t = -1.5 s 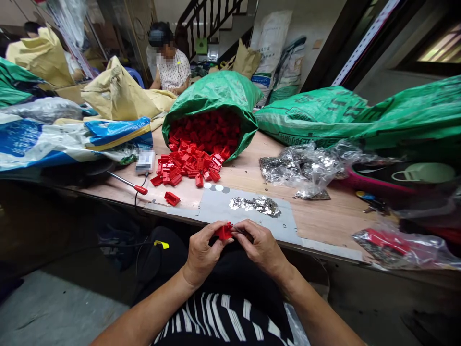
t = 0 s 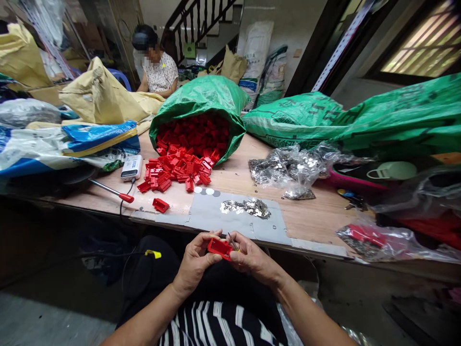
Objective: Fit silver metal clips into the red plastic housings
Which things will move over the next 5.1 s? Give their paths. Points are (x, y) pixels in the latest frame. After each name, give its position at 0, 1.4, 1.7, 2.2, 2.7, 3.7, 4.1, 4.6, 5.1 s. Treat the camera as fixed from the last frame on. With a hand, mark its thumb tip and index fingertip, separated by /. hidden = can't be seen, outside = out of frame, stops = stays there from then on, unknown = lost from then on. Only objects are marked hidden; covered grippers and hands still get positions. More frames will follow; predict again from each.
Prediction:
red plastic housing: (220, 248) (211, 230) (212, 227) (216, 226) (220, 230) (217, 228) (219, 229) (218, 233) (208, 220)
small yellow-handled screwdriver: (233, 243) (235, 222) (231, 228) (234, 227) (236, 232) (234, 232) (233, 232) (235, 233) (228, 227)
left hand: (222, 255)/(220, 240) (210, 229)/(208, 213) (212, 226)/(211, 212) (220, 230)/(216, 211) (224, 238)/(221, 219) (221, 232)/(219, 214) (222, 234)/(220, 216) (224, 242)/(220, 223) (213, 227)/(215, 211)
right hand: (233, 252)/(229, 245) (225, 223)/(227, 228) (222, 229)/(223, 235) (230, 230)/(228, 227) (226, 239)/(231, 232) (228, 237)/(223, 237) (228, 238)/(227, 231) (224, 238)/(228, 234) (226, 227)/(220, 223)

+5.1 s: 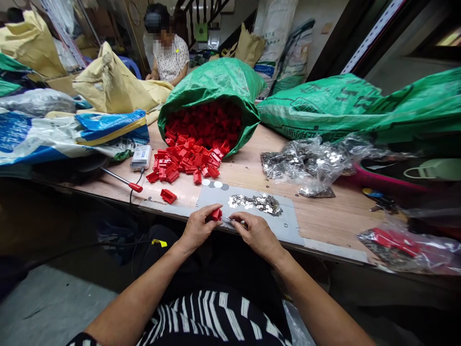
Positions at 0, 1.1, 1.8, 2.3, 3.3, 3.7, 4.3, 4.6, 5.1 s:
red plastic housing: (215, 214) (216, 215) (218, 229) (221, 233) (304, 263) hidden hidden hidden hidden
red plastic housing: (168, 196) (168, 196) (168, 196) (168, 196) (168, 196) (168, 196) (168, 196) (176, 193) (209, 233)
left hand: (221, 221)/(223, 205) (221, 221)/(222, 209) (215, 220)/(214, 225) (217, 221)/(221, 226) unknown
right hand: (234, 222)/(228, 218) (229, 221)/(224, 220) (229, 234)/(221, 221) (232, 232)/(222, 230) (302, 270)/(308, 275) (274, 260)/(272, 261) (188, 202)/(173, 198) (182, 196)/(182, 196) (220, 227)/(218, 230)

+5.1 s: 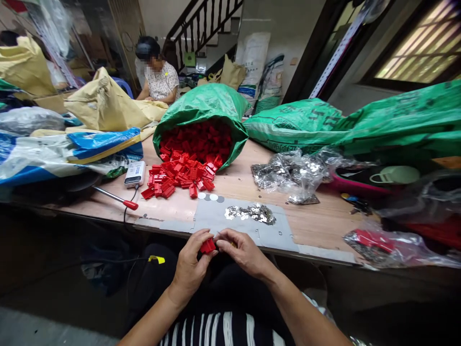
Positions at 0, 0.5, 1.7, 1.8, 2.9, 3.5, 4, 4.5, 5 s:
red plastic housing: (208, 247) (216, 252) (216, 243) (217, 243) (221, 248) (226, 256) (227, 260) (218, 249) (217, 249)
small yellow-handled screwdriver: hidden hidden (256, 232) (244, 238) (242, 241) (242, 250) (241, 251) hidden hidden
silver metal clip: hidden hidden (244, 232) (234, 239) hidden hidden hidden hidden hidden
left hand: (212, 250)/(213, 236) (221, 258)/(216, 239) (220, 249)/(215, 235) (222, 247)/(218, 234) (226, 254)/(224, 239) (231, 262)/(229, 248) (232, 269)/(225, 251) (222, 254)/(215, 239) (222, 254)/(216, 240)
right hand: (218, 240)/(216, 244) (265, 220)/(260, 215) (251, 232)/(250, 233) (240, 240)/(239, 241) (229, 242)/(234, 244) (232, 253)/(237, 251) (239, 262)/(238, 255) (237, 215)/(234, 214) (238, 215)/(236, 215)

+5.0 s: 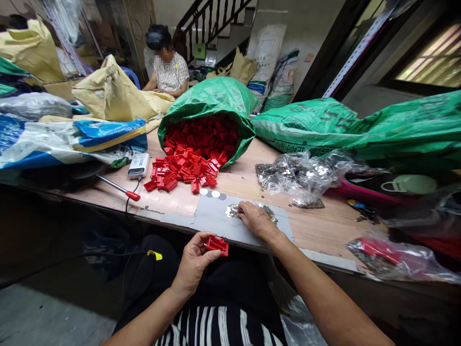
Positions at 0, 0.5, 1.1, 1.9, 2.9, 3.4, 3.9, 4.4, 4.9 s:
red plastic housing: (217, 246) (215, 237) (218, 236) (221, 237) (220, 229) (222, 227) (222, 227) (221, 230) (225, 238)
small yellow-handled screwdriver: hidden hidden hidden (237, 238) (240, 229) (235, 234) (233, 233) (237, 232) (239, 239)
silver metal clip: hidden (234, 220) (226, 241) (229, 240) hidden hidden hidden hidden hidden
left hand: (221, 250)/(215, 236) (215, 237)/(213, 222) (221, 237)/(221, 219) (225, 242)/(223, 224) (225, 236)/(225, 224) (224, 235)/(230, 219) (226, 234)/(230, 220) (227, 237)/(227, 226) (221, 230)/(219, 236)
right hand: (239, 213)/(237, 213) (236, 220)/(236, 222) (227, 247)/(224, 248) (230, 243)/(232, 241) (241, 232)/(233, 226) (237, 236)/(232, 234) (235, 234)/(230, 235) (239, 234)/(233, 232) (235, 246)/(226, 231)

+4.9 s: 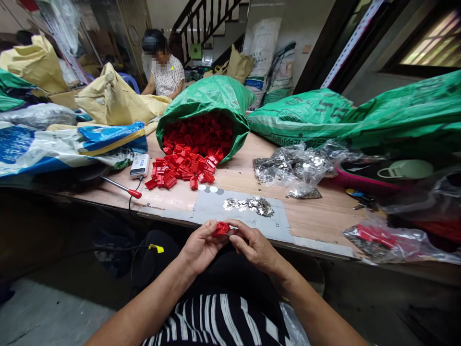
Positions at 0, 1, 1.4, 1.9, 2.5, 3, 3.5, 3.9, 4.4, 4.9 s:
red plastic housing: (221, 229) (276, 257) hidden hidden hidden hidden hidden hidden hidden hidden
red plastic housing: hidden (208, 176) (208, 176) (208, 176) (210, 223) (220, 240) stops
small yellow-handled screwdriver: (234, 229) (292, 264) (286, 260) (260, 246) (223, 228) (253, 205) (253, 205) (253, 205) (253, 205) (259, 210)
left hand: (217, 221)/(216, 227) (229, 242)/(227, 240) (223, 240)/(223, 241) (220, 240)/(218, 240) (209, 225)/(216, 226) (221, 236)/(220, 234) stops
right hand: (231, 235)/(222, 222) (277, 259)/(275, 262) (278, 260)/(276, 263) (215, 193)/(209, 186) (219, 231)/(214, 235) (251, 207)/(247, 202) (245, 201)/(244, 202) (248, 202)/(245, 200) (250, 204)/(247, 205) (254, 208)/(251, 208)

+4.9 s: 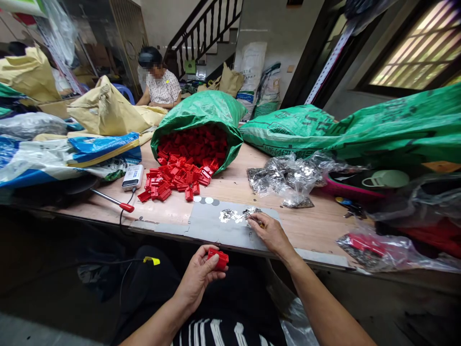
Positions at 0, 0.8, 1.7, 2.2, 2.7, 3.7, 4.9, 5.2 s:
red plastic housing: (218, 259) (218, 256) (215, 246) (218, 248) (223, 259) (219, 250) (211, 240) (211, 240)
small yellow-handled screwdriver: (255, 221) hidden (232, 242) (244, 238) (239, 245) (247, 220) (233, 234) hidden
silver metal clip: hidden (245, 233) (224, 241) hidden hidden hidden hidden hidden
silver metal clip: hidden hidden hidden hidden hidden hidden (222, 236) (219, 245)
left hand: (218, 253)/(218, 250) (221, 254)/(218, 248) (221, 252)/(219, 237) (221, 255)/(220, 238) (224, 259)/(228, 247) (222, 257)/(217, 243) (210, 240)/(208, 223) (211, 240)/(209, 223)
right hand: (250, 219)/(246, 219) (248, 231)/(249, 233) (228, 244)/(224, 245) (233, 240)/(230, 240) (226, 251)/(235, 248) (239, 222)/(238, 225) (225, 237)/(223, 237) (221, 248)/(219, 250)

